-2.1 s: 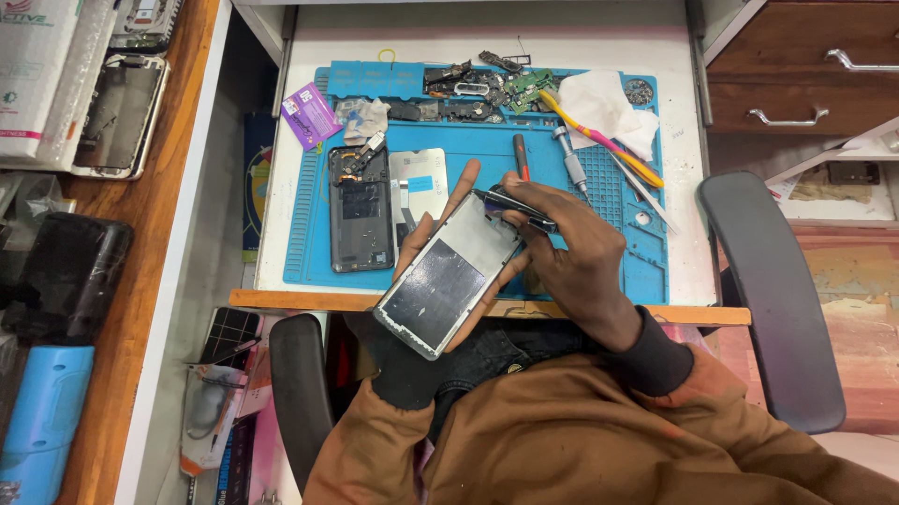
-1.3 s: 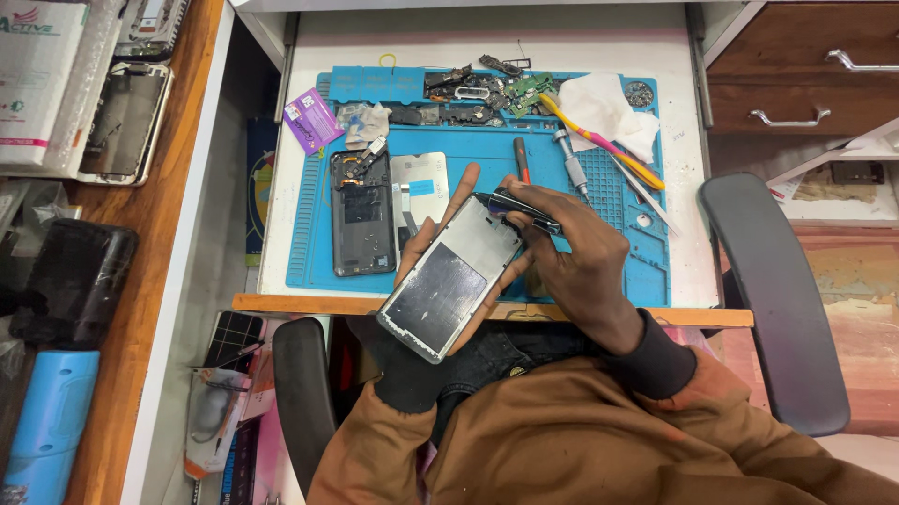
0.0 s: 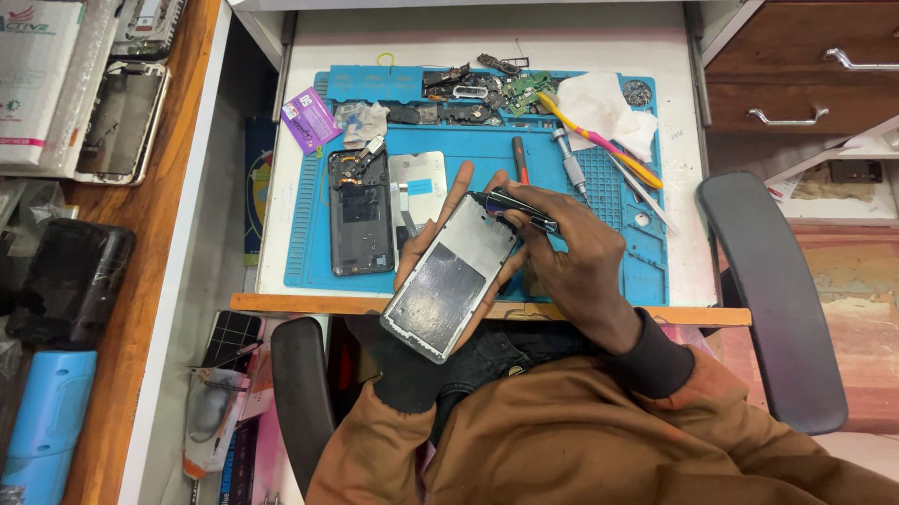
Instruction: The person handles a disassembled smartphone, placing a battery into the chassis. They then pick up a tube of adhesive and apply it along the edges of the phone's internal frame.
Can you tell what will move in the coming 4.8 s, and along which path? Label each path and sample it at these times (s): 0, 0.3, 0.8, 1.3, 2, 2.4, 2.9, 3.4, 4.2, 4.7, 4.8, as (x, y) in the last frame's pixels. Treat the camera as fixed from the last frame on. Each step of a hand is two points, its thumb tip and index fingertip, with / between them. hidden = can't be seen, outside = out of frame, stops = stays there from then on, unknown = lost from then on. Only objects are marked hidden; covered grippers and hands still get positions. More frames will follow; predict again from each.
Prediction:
left hand: (426, 219)/(468, 162) (425, 220)/(463, 162) (431, 222)/(456, 162) (430, 227)/(453, 158) (424, 228)/(433, 159) (428, 231)/(438, 161) (429, 230)/(441, 160) (426, 240)/(432, 160) (412, 244)/(412, 161) (411, 246)/(410, 161) (421, 246)/(424, 160)

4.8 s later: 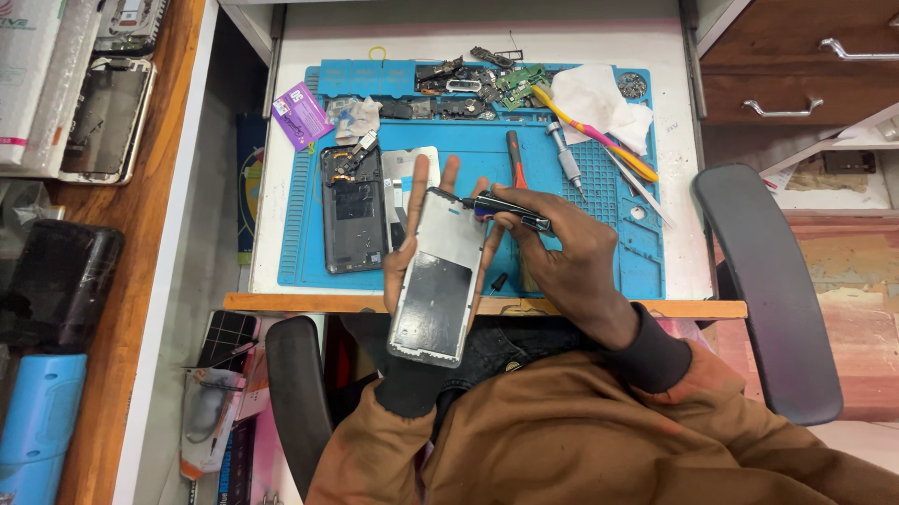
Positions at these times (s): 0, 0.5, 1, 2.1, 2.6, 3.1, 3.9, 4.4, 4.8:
silver and black phone chassis: (438, 278) (428, 276) (429, 277) (430, 277) (435, 281) (443, 286) (484, 277) (502, 269) (494, 275)
black and blue adhesive tube: (507, 210) (512, 211) (516, 211) (517, 213) (515, 214) (524, 215) (550, 205) (573, 176) (580, 163)
left hand: (414, 242)/(418, 156) (400, 251)/(395, 158) (400, 250)/(398, 159) (403, 251)/(398, 159) (412, 258)/(400, 161) (426, 261)/(395, 166) (430, 298)/(385, 186) (414, 231)/(495, 170) (408, 230)/(482, 192)
right hand: (501, 222)/(502, 191) (505, 219)/(507, 192) (510, 217)/(509, 189) (510, 219)/(509, 192) (510, 220)/(508, 194) (518, 217)/(520, 193) (572, 197)/(532, 196) (598, 171)/(565, 160) (600, 157)/(576, 141)

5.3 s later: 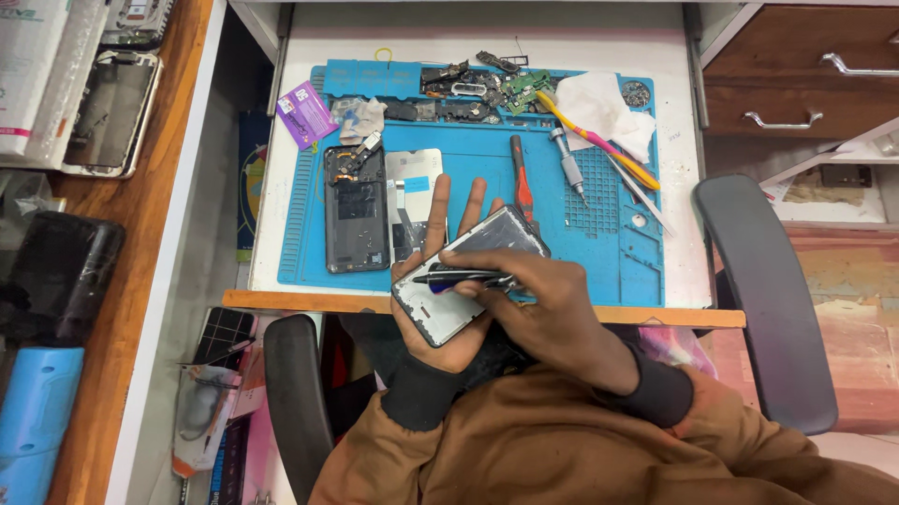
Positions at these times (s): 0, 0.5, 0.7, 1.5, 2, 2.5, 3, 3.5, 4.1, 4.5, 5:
black and blue adhesive tube: (464, 279) (451, 293) (451, 293) (454, 294) (457, 294) (459, 291) (462, 287) (466, 280) (479, 266) (483, 268) (486, 263)
left hand: (411, 251)/(444, 176) (420, 249)/(455, 179) (423, 249)/(457, 181) (426, 248)/(461, 183) (427, 249)/(464, 181) (427, 250)/(465, 182) (425, 252)/(465, 182) (423, 245)/(465, 182) (427, 243)/(463, 182) (438, 239)/(446, 181) (414, 234)/(445, 181)
right hand: (464, 292)/(455, 256) (452, 307)/(442, 271) (451, 308)/(441, 272) (462, 304)/(446, 273) (459, 303)/(448, 274) (461, 302)/(450, 272) (467, 301)/(454, 266) (468, 292)/(460, 261) (481, 271)/(467, 246) (486, 268)/(468, 252) (486, 268)/(476, 230)

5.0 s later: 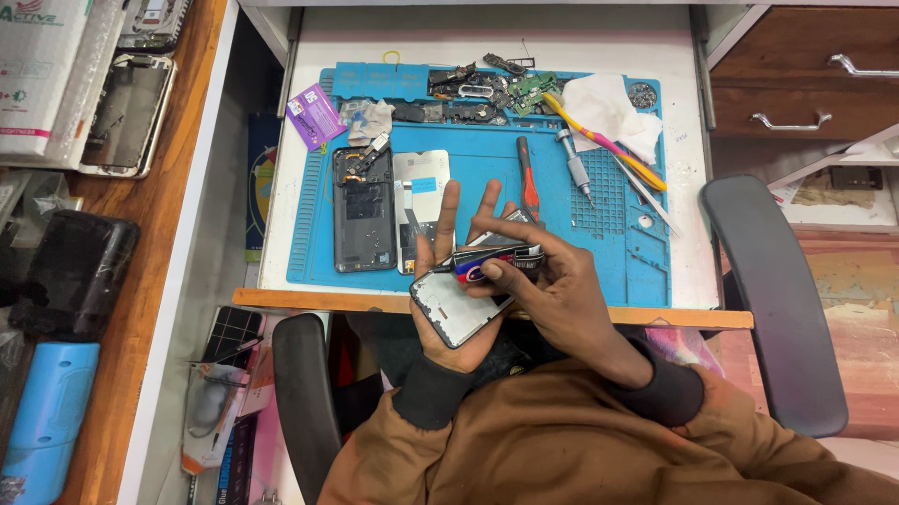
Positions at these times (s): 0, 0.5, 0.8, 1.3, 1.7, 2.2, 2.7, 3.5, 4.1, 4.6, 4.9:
black and blue adhesive tube: (489, 262) (486, 267) (484, 274) (478, 279) (481, 276) (476, 284) stops
left hand: (418, 233)/(448, 181) (429, 240)/(451, 180) (416, 258)/(461, 183) (417, 253)/(467, 193) (430, 251)/(463, 193) (431, 249)/(472, 191) (429, 246)/(474, 192) stops
right hand: (489, 267)/(479, 229) (483, 275)/(470, 249) (482, 282)/(469, 256) (475, 287)/(462, 259) (479, 283)/(466, 255) (470, 295)/(462, 266) stops

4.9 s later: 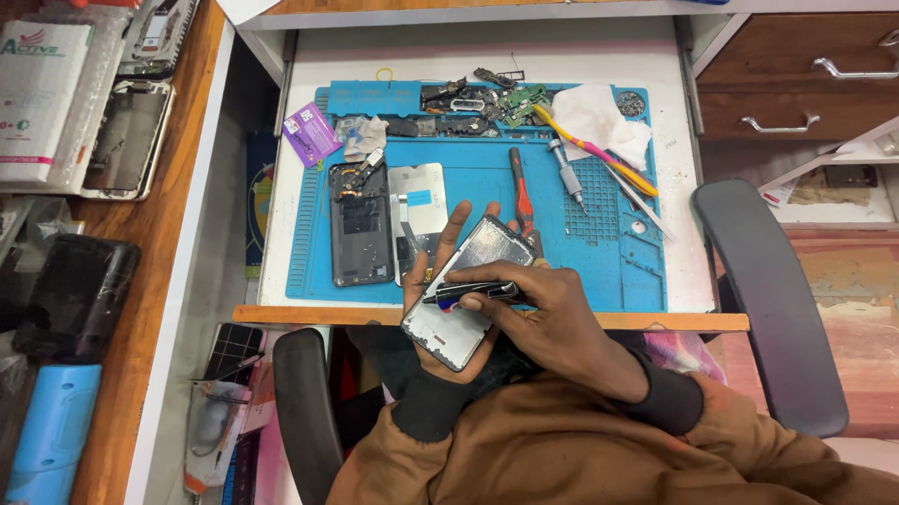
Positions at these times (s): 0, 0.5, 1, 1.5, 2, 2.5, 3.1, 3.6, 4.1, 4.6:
black and blue adhesive tube: (471, 293) (470, 294) (471, 294) (471, 293) (470, 293) (470, 294) (470, 294) (471, 294) (473, 295) (462, 321)
right hand: (464, 305)/(453, 276) (465, 304)/(456, 277) (467, 305)/(458, 276) (467, 305)/(458, 277) (465, 306)/(457, 278) (465, 306)/(456, 277) (466, 308)/(457, 279) (468, 306)/(457, 278) (468, 308)/(459, 279) (464, 335)/(449, 297)

